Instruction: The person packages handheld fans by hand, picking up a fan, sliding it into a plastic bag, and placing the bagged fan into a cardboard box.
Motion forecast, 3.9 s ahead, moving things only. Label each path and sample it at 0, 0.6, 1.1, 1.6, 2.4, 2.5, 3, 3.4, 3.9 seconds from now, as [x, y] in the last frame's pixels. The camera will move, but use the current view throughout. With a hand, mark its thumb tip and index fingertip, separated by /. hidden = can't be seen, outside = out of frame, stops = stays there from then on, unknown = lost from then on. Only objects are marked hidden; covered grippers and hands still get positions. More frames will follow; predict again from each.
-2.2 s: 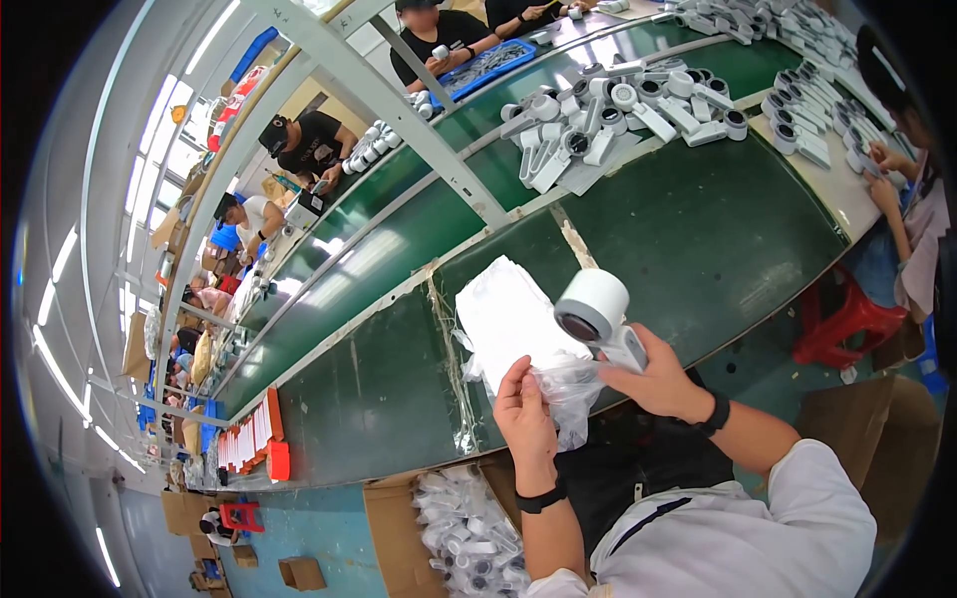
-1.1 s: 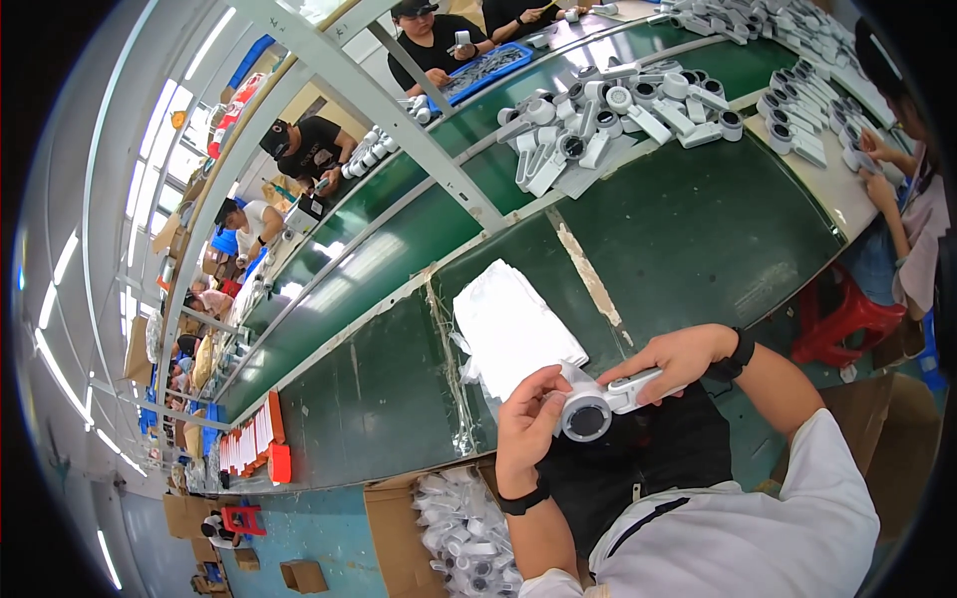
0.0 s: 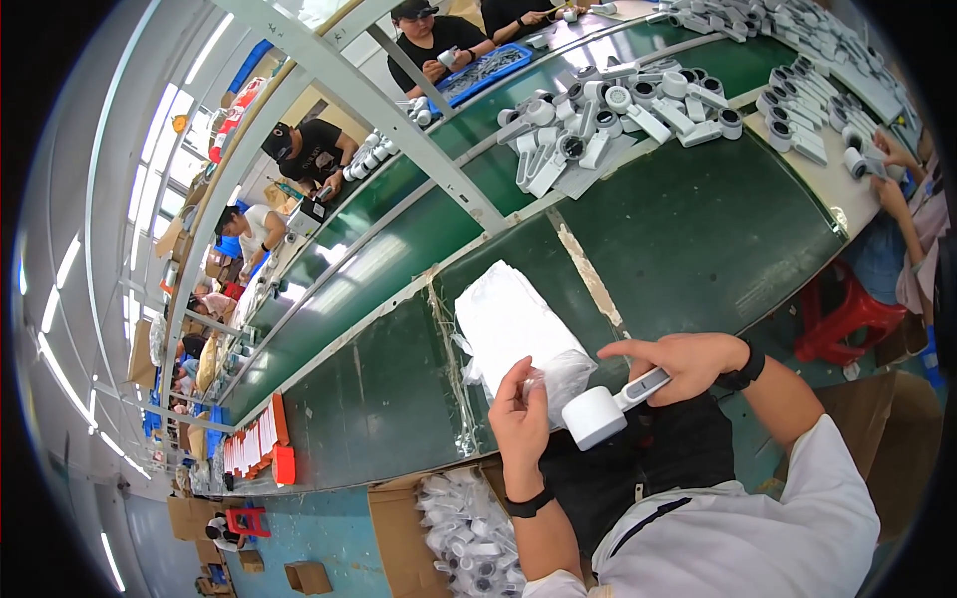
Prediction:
white handheld fan: [612, 410] [596, 366] [582, 364] [574, 327] [527, 370] [528, 375] [494, 391] [490, 387] [422, 520]
clear plastic bag: [561, 380] [551, 369] [539, 349] [575, 331] [533, 378] [535, 382] [502, 391] [502, 390] [434, 517]
left hand: [538, 381]/[528, 359] [558, 389]/[563, 361] [545, 372]/[541, 356] [597, 391]/[599, 385] [554, 409]/[533, 382] [552, 410]/[541, 383] [501, 415]/[515, 388] [503, 414]/[506, 388] [443, 536]/[446, 523]
right hand: [652, 406]/[603, 348] [612, 381]/[591, 347] [588, 380]/[581, 345] [598, 349]/[597, 310] [562, 397]/[555, 358] [556, 394]/[552, 359] [568, 391]/[563, 381] [559, 396]/[550, 383] [594, 402]/[587, 397]

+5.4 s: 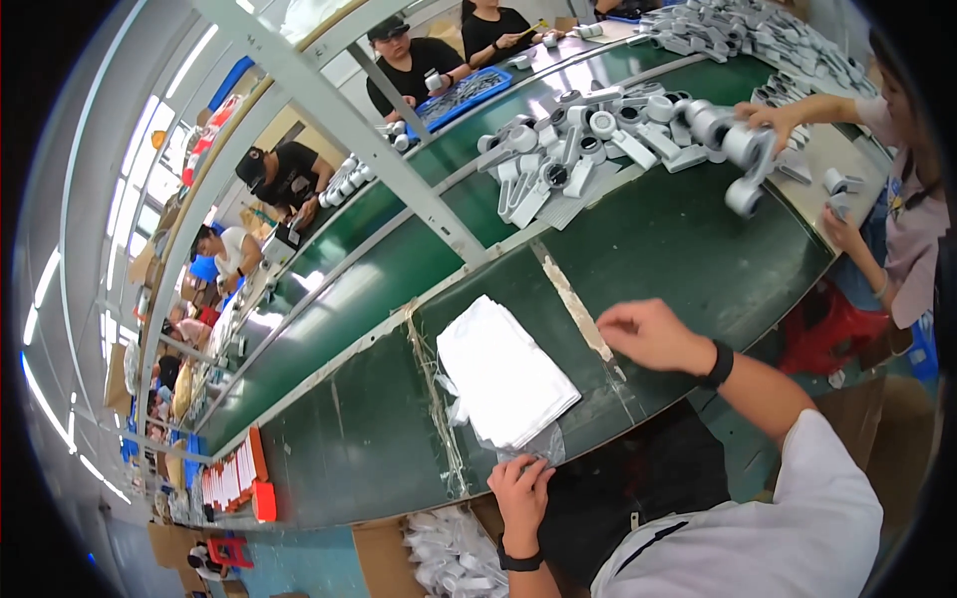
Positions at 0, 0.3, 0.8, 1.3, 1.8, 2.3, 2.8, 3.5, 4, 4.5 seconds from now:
white handheld fan: hidden [687, 243] [679, 268] [611, 392] [587, 492] [585, 460] [569, 435] [539, 438] [381, 467] [399, 462]
clear plastic bag: [535, 446] [534, 445] [535, 449] [546, 451] [545, 441] [540, 440] [538, 434] [547, 441] [400, 465] [403, 467]
white handheld fan: hidden hidden hidden [670, 270] [670, 270] [670, 270] [670, 270] [670, 270] [670, 270] [656, 289]
left hand: [549, 471]/[542, 462] [545, 471]/[540, 467] [544, 468]/[537, 461] [526, 456]/[527, 451] [535, 445]/[532, 439] [528, 454]/[526, 446] [571, 451]/[567, 445] [568, 461]/[554, 433] [410, 478]/[397, 477] [463, 437]/[437, 432]
right hand: [606, 335]/[602, 327] [622, 303]/[622, 293] [699, 273]/[690, 257] [614, 433]/[607, 383] [619, 488]/[579, 412] [614, 469]/[574, 436] [592, 448]/[581, 405] [578, 433]/[571, 412] [668, 294]/[657, 275] [691, 290]/[685, 274]

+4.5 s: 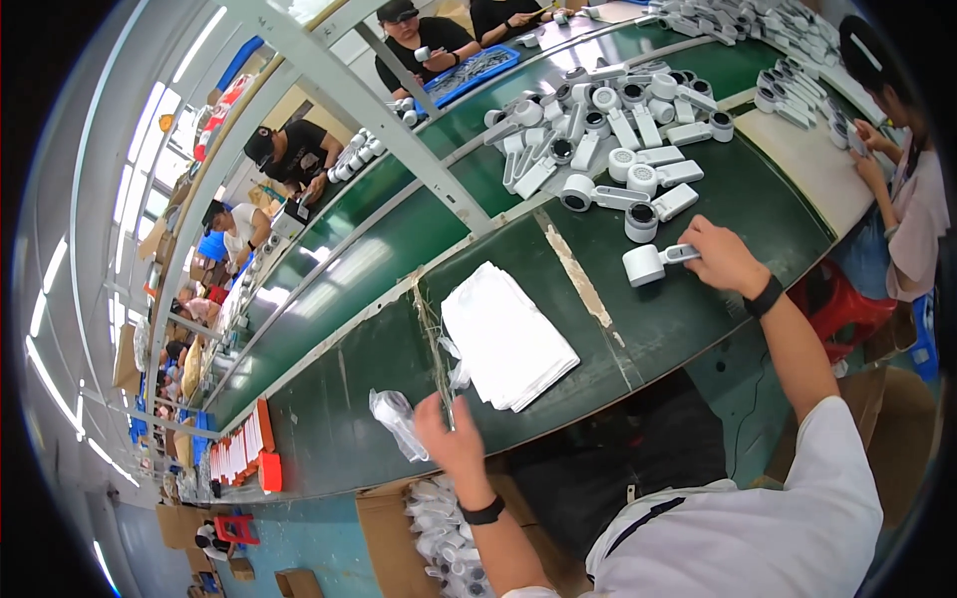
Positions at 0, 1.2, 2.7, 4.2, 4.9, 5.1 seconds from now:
white handheld fan: [656, 262] [598, 334] [606, 411] [538, 376] [366, 461] [392, 433]
clear plastic bag: hidden [552, 378] [573, 372] [554, 375] [363, 462] [387, 433]
left hand: [465, 401]/[440, 396] [546, 365]/[546, 362] [568, 384]/[571, 382] [557, 405]/[559, 374] [388, 471]/[376, 476] [397, 450]/[382, 457]
right hand: [691, 264]/[685, 247] [600, 391]/[601, 356] [636, 413]/[591, 373] [609, 358]/[602, 351] [651, 325]/[647, 318] [690, 236]/[691, 207]

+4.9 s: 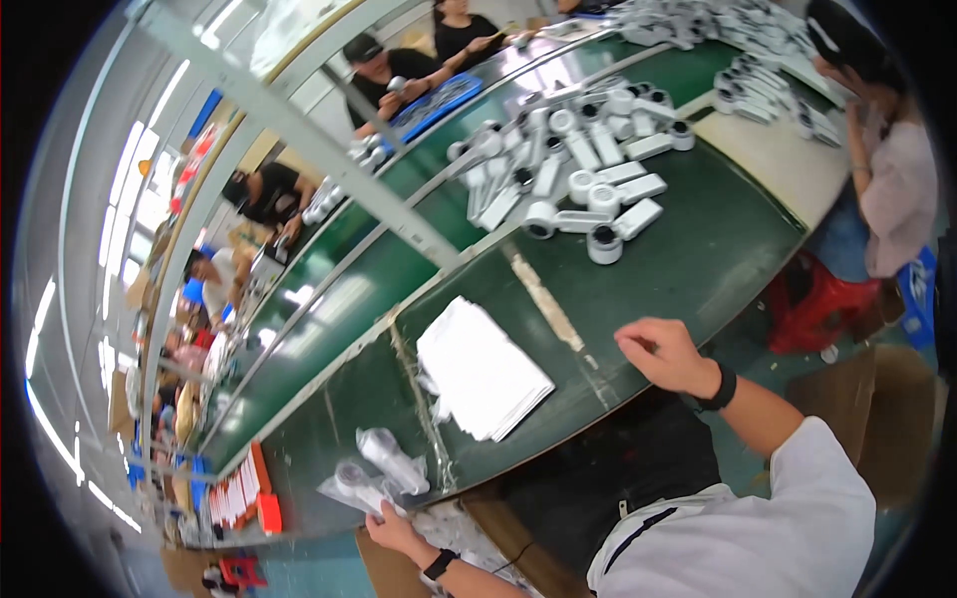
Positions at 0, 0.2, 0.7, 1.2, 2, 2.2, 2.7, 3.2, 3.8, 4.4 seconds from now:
white handheld fan: [359, 489] [382, 461] stops
clear plastic bag: [356, 490] [377, 461] stops
white handheld fan: [619, 233] [619, 233] [629, 237] [627, 246] [557, 360] [556, 349] [594, 378] [582, 402] [580, 346] [536, 389]
clear plastic bag: hidden hidden hidden [479, 390] [533, 402] [540, 401] [543, 396] [550, 391] [573, 352] [548, 391]
left hand: [385, 497]/[374, 503] [393, 476]/[378, 484] [510, 386]/[497, 382] [492, 384]/[489, 383] [521, 388]/[521, 384] [512, 392]/[516, 390] [517, 385]/[523, 385] [542, 391]/[544, 394] [605, 415]/[609, 412] [552, 415]/[552, 385]
right hand: [631, 341]/[626, 335] [667, 248]/[666, 219] [663, 254]/[647, 222] [655, 278]/[643, 252] [556, 418]/[562, 380] [557, 392]/[566, 363] [616, 396]/[602, 359] [615, 417]/[579, 378] [589, 370]/[590, 329] [592, 370]/[586, 361]

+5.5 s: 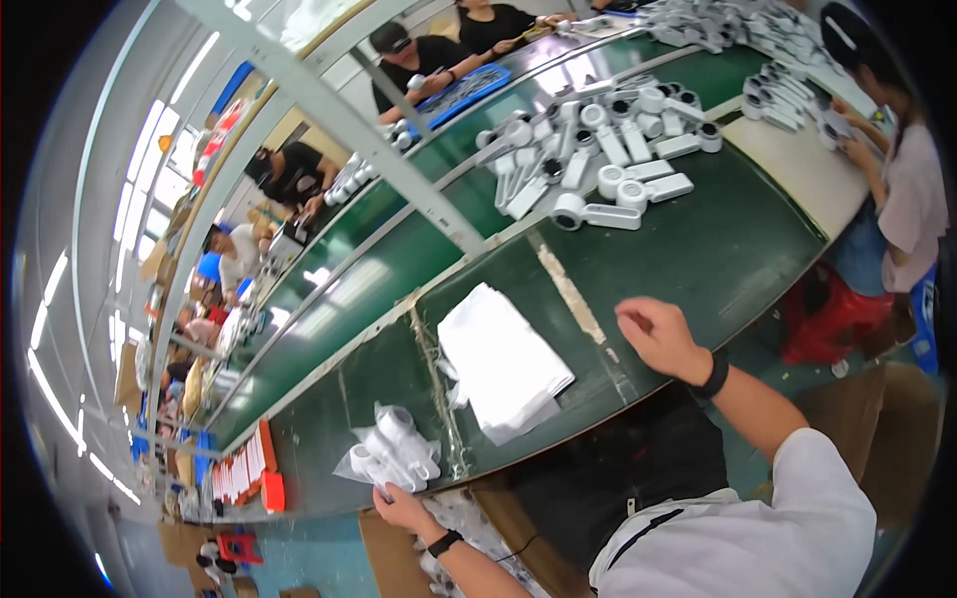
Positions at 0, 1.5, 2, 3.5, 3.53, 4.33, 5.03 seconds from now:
white handheld fan: [374, 468] [386, 444] [386, 444] [386, 444] [386, 444] hidden hidden
clear plastic bag: [369, 468] [380, 445] [380, 445] [380, 445] [380, 445] hidden hidden
white handheld fan: [588, 214] [615, 341] [564, 350] [581, 348] [581, 348] [371, 473] [380, 450]
clear plastic bag: hidden [507, 395] [535, 389] [585, 358] [586, 359] [373, 470] [373, 454]
left hand: [385, 484]/[375, 488] [507, 398]/[501, 391] [510, 375]/[504, 364] [613, 423]/[616, 409] [598, 420]/[594, 405] [413, 488]/[412, 484] [408, 458]/[393, 457]
right hand: [625, 320]/[622, 311] [612, 397]/[602, 367] [565, 393]/[565, 366] [587, 374]/[588, 327] [587, 375]/[586, 330] [581, 420]/[579, 417] [702, 252]/[697, 231]

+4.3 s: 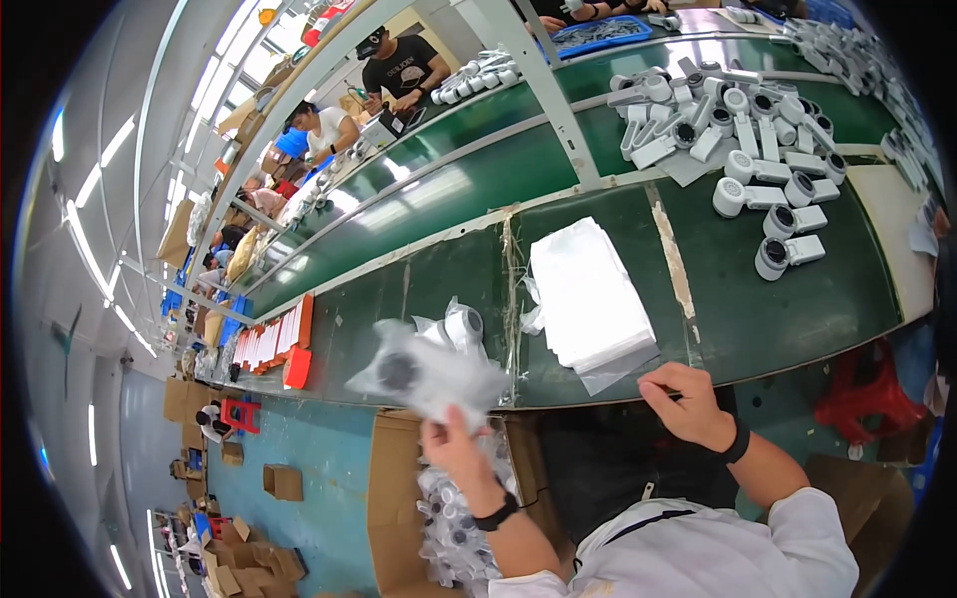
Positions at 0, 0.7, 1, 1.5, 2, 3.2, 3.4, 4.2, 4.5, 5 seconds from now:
white handheld fan: [419, 380] [438, 357] stops
clear plastic bag: [428, 377] [436, 359] stops
white handheld fan: [783, 256] [783, 256] [776, 261] [754, 286] [671, 317] [665, 285] [679, 275] [649, 375] [642, 374] [642, 348]
clear plastic bag: hidden hidden hidden [616, 355] [620, 343] [526, 310] [564, 318] [634, 334] [626, 339] [634, 330]
left hand: [452, 406]/[451, 401] [456, 373]/[439, 369] [623, 378]/[617, 367] [603, 358]/[601, 355] [595, 340]/[595, 330] [480, 319]/[481, 309] [518, 325]/[522, 313] [606, 350]/[605, 325] [596, 366]/[604, 328] [609, 358]/[623, 335]
right hand: [648, 387]/[647, 384] [799, 270]/[801, 248] [799, 277]/[794, 244] [762, 318]/[762, 292] [660, 351]/[663, 326] [665, 321]/[666, 295] [677, 310]/[679, 284] [676, 398]/[669, 313] [668, 395]/[641, 334] [651, 372]/[647, 338]

